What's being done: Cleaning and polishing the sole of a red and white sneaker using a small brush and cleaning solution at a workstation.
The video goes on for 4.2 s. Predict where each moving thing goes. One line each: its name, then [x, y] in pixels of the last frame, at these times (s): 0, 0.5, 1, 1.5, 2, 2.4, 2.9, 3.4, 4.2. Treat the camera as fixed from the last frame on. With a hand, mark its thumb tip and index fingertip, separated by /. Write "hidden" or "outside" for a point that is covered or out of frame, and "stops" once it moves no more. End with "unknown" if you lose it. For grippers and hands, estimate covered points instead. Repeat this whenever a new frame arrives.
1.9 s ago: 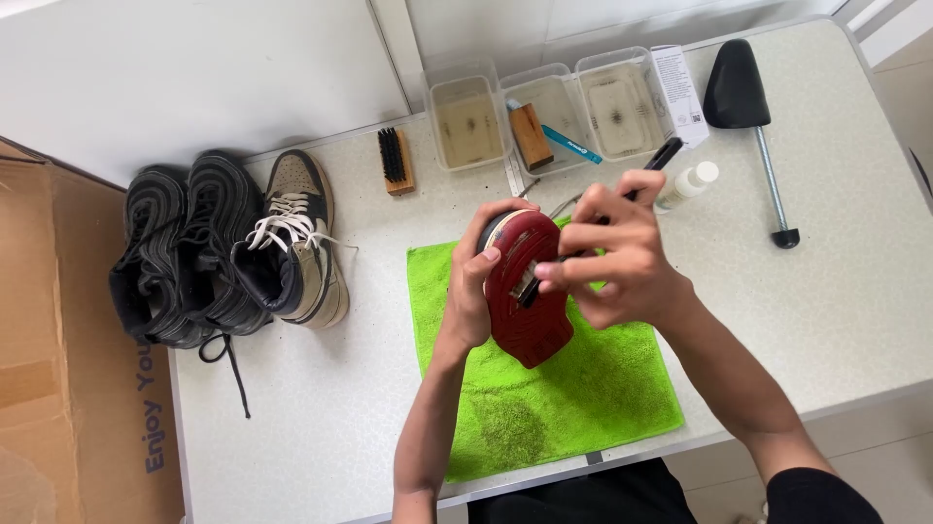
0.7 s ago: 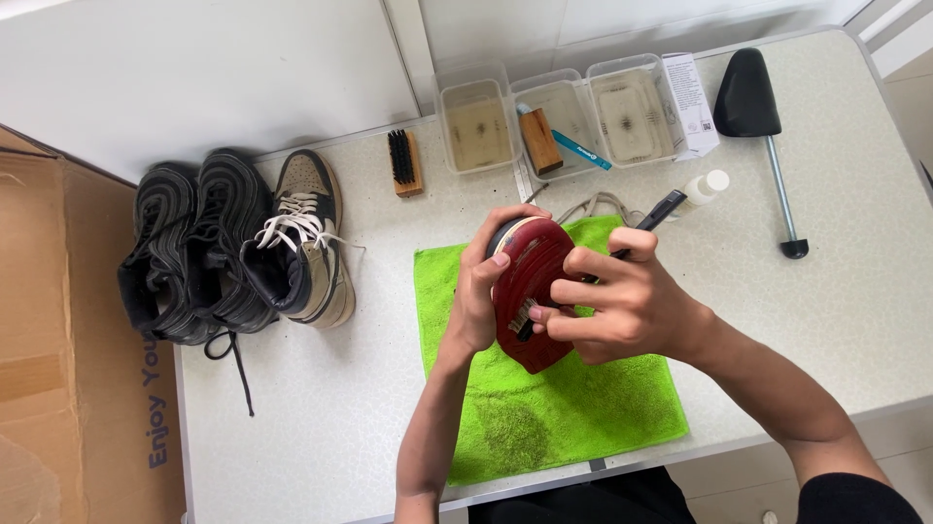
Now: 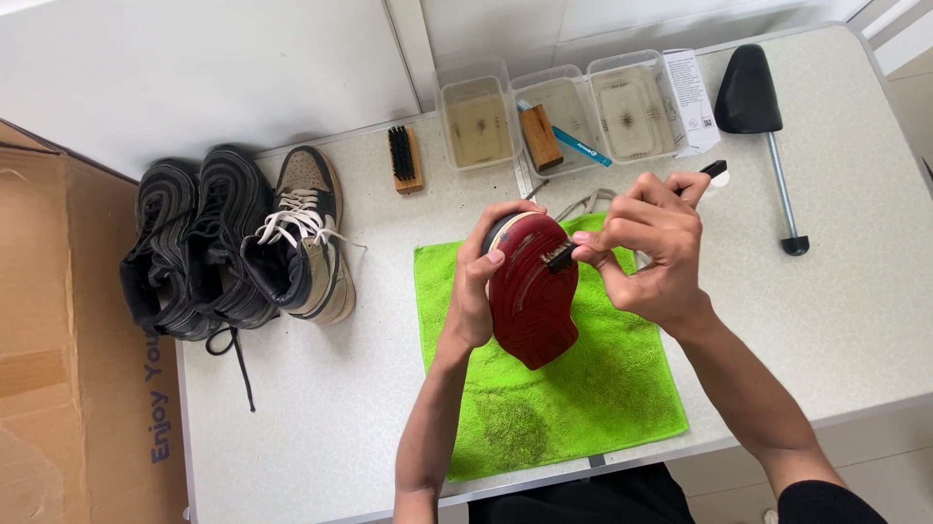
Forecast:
red-soled white sneaker: [531, 288] [524, 289] [506, 314] [515, 315] [519, 315] [522, 315] [527, 320] [529, 325] [533, 325]
slim black detail brush: [636, 215] [623, 228] [546, 129] [534, 132] [560, 151] [591, 183] [609, 219] [587, 242] [619, 243]
left hand: [502, 255]/[541, 209] [480, 245]/[510, 199] [460, 220]/[479, 192] [471, 236]/[510, 209] [480, 237]/[520, 209] [482, 238]/[524, 211] [492, 250]/[533, 222] [503, 253]/[540, 228] [508, 260]/[543, 229]
right hand: [561, 238]/[595, 259] [545, 263]/[557, 275] [510, 128]/[512, 133] [501, 134]/[504, 136] [543, 144]/[529, 142] [552, 189]/[553, 177] [545, 236]/[549, 234] [508, 290]/[513, 296] [566, 247]/[563, 249]

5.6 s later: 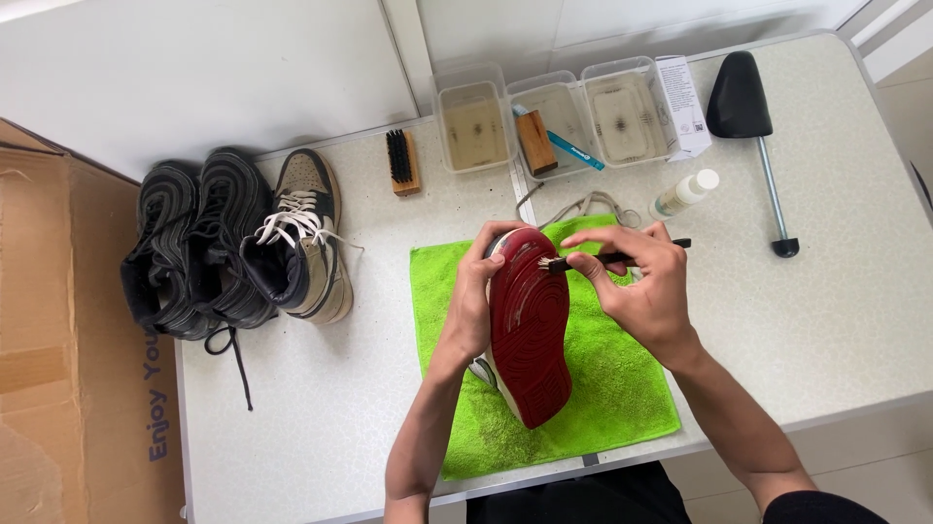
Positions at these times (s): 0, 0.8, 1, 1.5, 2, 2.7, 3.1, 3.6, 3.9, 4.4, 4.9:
red-soled white sneaker: [526, 325] [525, 330] [523, 330] [522, 327] [524, 329] [527, 331] [525, 329] [528, 334] [526, 333] [500, 313] [503, 314]
slim black detail brush: [615, 256] [585, 244] [576, 259] [606, 233] [597, 235] [587, 239] [615, 241] [585, 237] [571, 237] [591, 255] [572, 238]
left hand: [505, 262]/[540, 232] [505, 264]/[541, 236] [501, 259]/[538, 233] [498, 262]/[535, 232] [501, 267]/[538, 236] [506, 265]/[542, 238] [502, 265]/[539, 237] [512, 267]/[547, 241] [503, 261]/[543, 244] [468, 226]/[503, 207] [466, 230]/[498, 212]
right hand: [564, 258]/[565, 242] [517, 299]/[549, 275] [510, 312]/[543, 298] [549, 249]/[595, 242] [533, 266]/[584, 243] [519, 296]/[551, 255] [563, 256]/[603, 237] [520, 306]/[547, 258] [507, 321]/[529, 271] [536, 249]/[562, 252] [511, 256]/[548, 258]

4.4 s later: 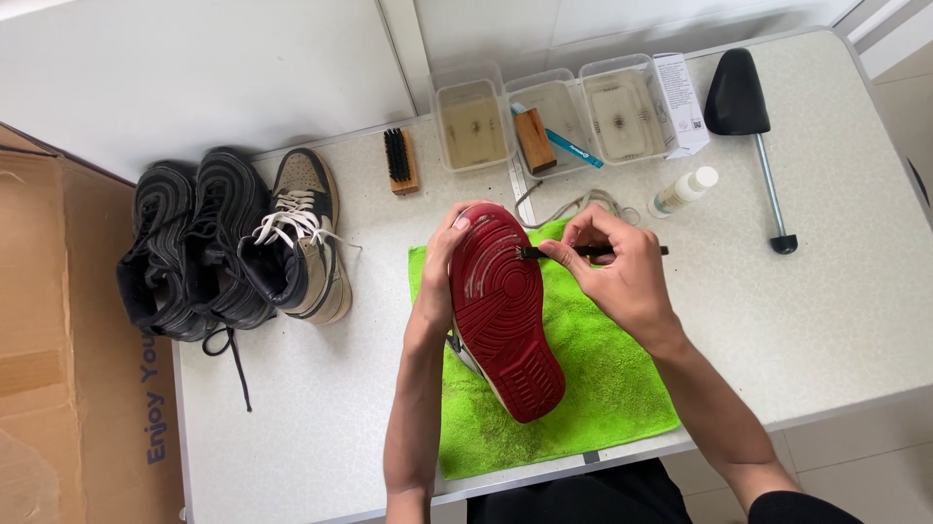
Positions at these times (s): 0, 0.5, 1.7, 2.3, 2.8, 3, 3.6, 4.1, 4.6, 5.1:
slim black detail brush: [592, 252] [573, 235] [572, 171] [512, 151] [510, 153] [511, 151] [522, 173] [579, 203] [589, 279] [580, 253]
right hand: [537, 246]/[563, 249] [512, 254]/[549, 256] [554, 171]/[559, 176] [505, 149]/[488, 139] [502, 155]/[483, 143] [502, 147]/[485, 137] [511, 168]/[498, 156] [554, 206]/[552, 184] [556, 271]/[559, 258] [542, 265]/[533, 269]

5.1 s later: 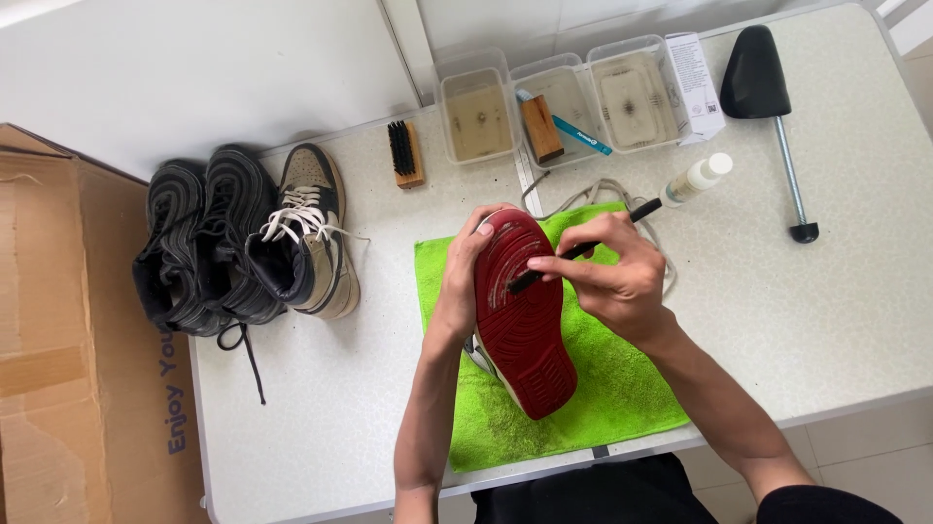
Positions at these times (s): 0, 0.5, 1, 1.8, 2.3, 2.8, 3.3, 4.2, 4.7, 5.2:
slim black detail brush: [585, 246] [586, 222] [606, 288] [574, 227] [604, 266] [583, 229] [568, 221] [602, 267] [574, 234] [550, 225]
left hand: [482, 226]/[519, 209] [488, 232]/[524, 211] [490, 234]/[524, 213] [484, 230]/[518, 210] [465, 219]/[499, 201] [466, 221]/[499, 203] [473, 225]/[505, 207] [466, 215]/[499, 199] stops
right hand: [546, 259]/[536, 263] [548, 252]/[531, 262] [585, 277]/[580, 267] [541, 253]/[519, 270] [566, 261]/[559, 257] [541, 240]/[525, 251] [545, 248]/[509, 278] [563, 262]/[548, 247] [515, 258]/[506, 256] [518, 254]/[493, 284]

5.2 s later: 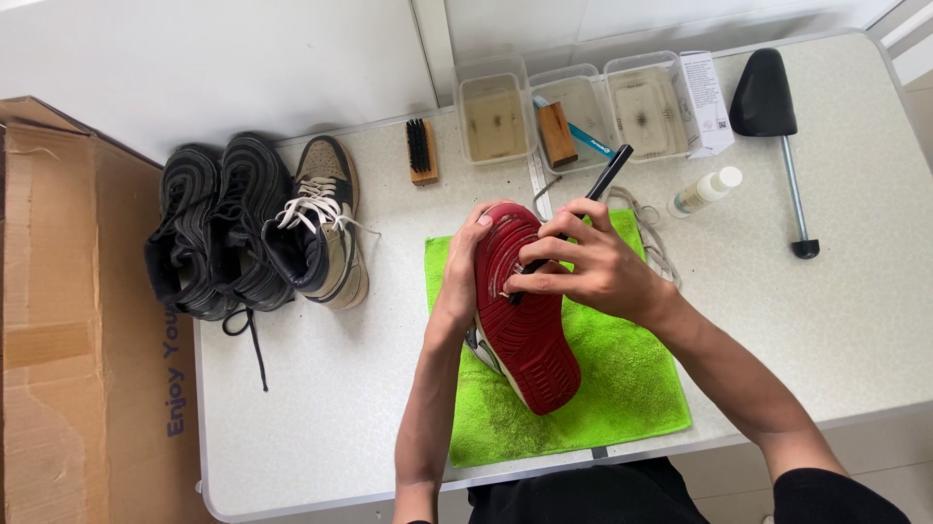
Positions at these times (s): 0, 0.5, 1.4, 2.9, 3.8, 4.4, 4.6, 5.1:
slim black detail brush: [570, 224] [612, 210] [606, 226] [605, 262] [594, 246] [597, 273] [597, 259] [579, 280]
right hand: [536, 251]/[511, 279] [551, 240]/[542, 240] [547, 234]/[572, 254] [550, 250]/[557, 265] [542, 277]/[560, 286] [546, 300]/[548, 296] [538, 284]/[551, 282] [526, 296]/[543, 306]

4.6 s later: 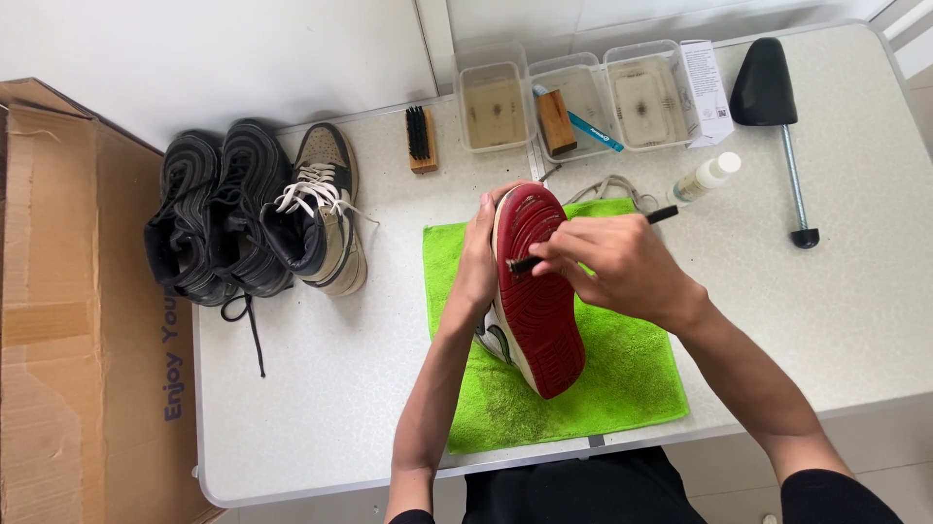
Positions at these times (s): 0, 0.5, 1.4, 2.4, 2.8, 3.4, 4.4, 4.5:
red-soled white sneaker: [535, 291] [525, 284] [514, 287] [525, 287] stops
slim black detail brush: [593, 239] [574, 260] [558, 246] [569, 270] [596, 233] [573, 251] [596, 234] [593, 236]
left hand: [476, 197]/[527, 184] [473, 192]/[513, 178] [460, 188]/[498, 178] [476, 188]/[514, 176] stops
right hand: [534, 264]/[547, 262] [522, 276]/[538, 286] [501, 248]/[512, 262] [515, 263]/[514, 272] [541, 203]/[550, 219] [505, 247]/[515, 259] [548, 210]/[560, 226] [528, 216]/[542, 229]

